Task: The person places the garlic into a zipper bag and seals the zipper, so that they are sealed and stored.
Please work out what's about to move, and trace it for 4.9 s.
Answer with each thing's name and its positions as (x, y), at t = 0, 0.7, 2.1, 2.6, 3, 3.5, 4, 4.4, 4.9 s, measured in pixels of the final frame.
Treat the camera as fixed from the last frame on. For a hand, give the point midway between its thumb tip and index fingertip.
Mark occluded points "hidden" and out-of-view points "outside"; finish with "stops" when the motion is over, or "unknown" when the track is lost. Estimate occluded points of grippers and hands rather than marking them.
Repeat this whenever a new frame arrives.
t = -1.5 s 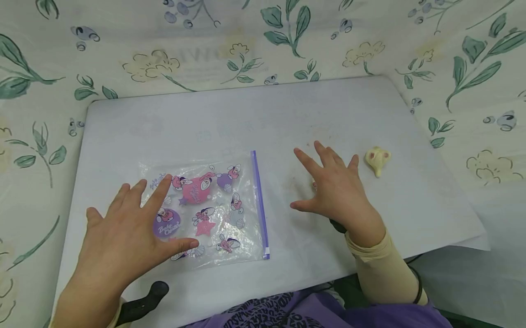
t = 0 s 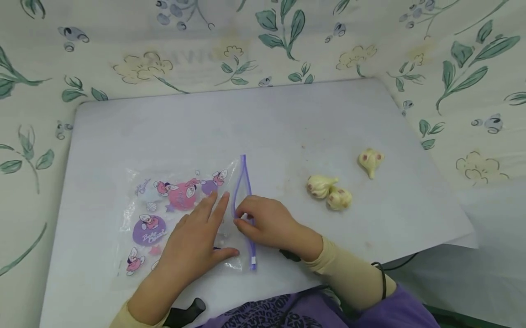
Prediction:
clear printed zipper bag with purple seal: (186, 221) (186, 230) (185, 228) (183, 233) (178, 229) (183, 227) stops
right hand: (225, 219) (217, 231) (226, 241) (222, 242) (230, 241) (244, 233) (278, 211) (325, 184) (326, 198)

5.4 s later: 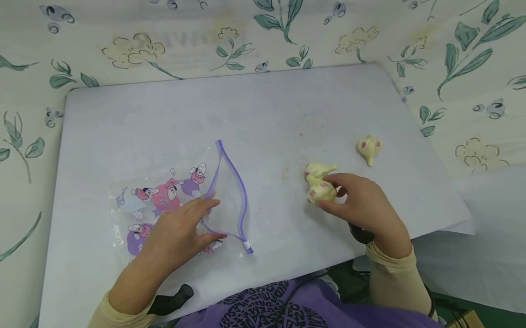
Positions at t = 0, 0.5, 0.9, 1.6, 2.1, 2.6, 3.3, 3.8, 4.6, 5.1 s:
garlic bulb: (322, 192) (265, 186) (252, 185) (238, 195) (227, 193) stops
right hand: (307, 193) (252, 189) (239, 187) (227, 193) (242, 184) (306, 163) (370, 147) (362, 140) (356, 144) (354, 146)

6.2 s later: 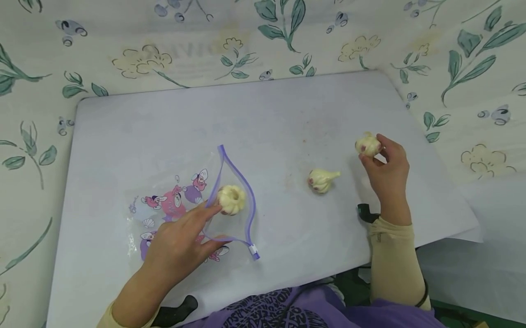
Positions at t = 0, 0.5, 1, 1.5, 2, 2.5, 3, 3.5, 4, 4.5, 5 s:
garlic bulb: (368, 145) (349, 147) (331, 148) (317, 157) (310, 159) (300, 162) (290, 166) (269, 182) (243, 197) (237, 184) (226, 206)
right hand: (354, 147) (335, 149) (318, 150) (305, 158) (298, 161) (288, 164) (278, 170) (258, 185) (234, 198) (225, 186) (226, 205)

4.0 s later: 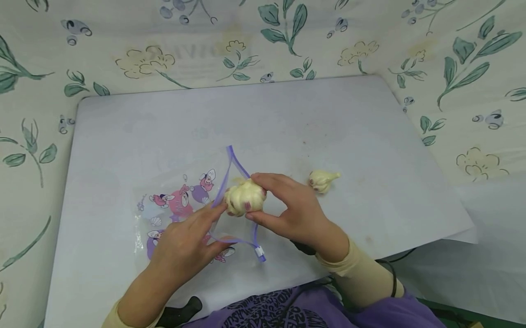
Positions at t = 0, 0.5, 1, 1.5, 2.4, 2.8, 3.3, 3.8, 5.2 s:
garlic bulb: (247, 196) (241, 184) (229, 205) stops
garlic bulb: (321, 181) (321, 181) (321, 181) (321, 181) (314, 185) (309, 181) (309, 180) (303, 178) (297, 172)
left hand: (218, 224) (217, 221) (216, 218) (210, 218) (212, 220) stops
right hand: (238, 197) (229, 186) (229, 204) (277, 175) (298, 181) (292, 180) (293, 179) (285, 177) (282, 171)

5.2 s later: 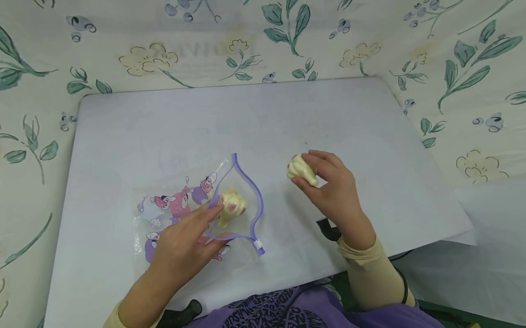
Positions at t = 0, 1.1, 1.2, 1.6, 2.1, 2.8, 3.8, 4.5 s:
garlic bulb: (301, 169) (297, 169) (298, 169) (295, 170) (294, 169) (292, 170) (257, 196) (247, 202)
right hand: (284, 169) (281, 170) (281, 171) (279, 170) (278, 170) (276, 171) (242, 198) (234, 203)

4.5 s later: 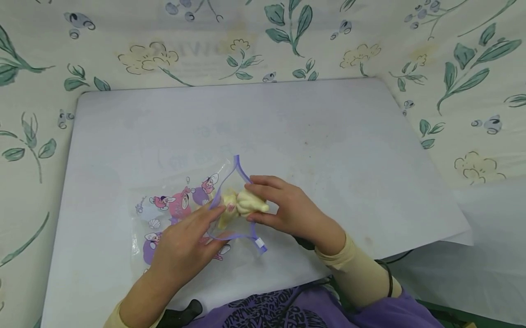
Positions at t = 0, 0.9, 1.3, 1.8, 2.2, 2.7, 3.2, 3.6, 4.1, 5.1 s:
clear printed zipper bag with purple seal: (193, 224) (193, 225) (195, 224) (195, 225) (195, 225) (198, 224) (208, 223) (205, 220) (194, 209) (206, 197)
garlic bulb: (228, 204) (228, 204) (228, 204) (228, 204) (228, 204) (228, 204) (228, 204) (232, 206) (225, 199) (248, 215)
garlic bulb: (250, 203) (245, 208) (244, 203) (238, 208) (244, 206) (244, 206) (244, 206) (249, 205) (245, 200) (258, 202)
left hand: (214, 219) (214, 223) (215, 223) (214, 222) (214, 222) (219, 221) (240, 236) (221, 253) (240, 255) (195, 250)
right hand: (236, 203) (236, 208) (237, 202) (232, 207) (254, 188) (270, 176) (268, 179) (256, 182) (248, 175) (212, 226)

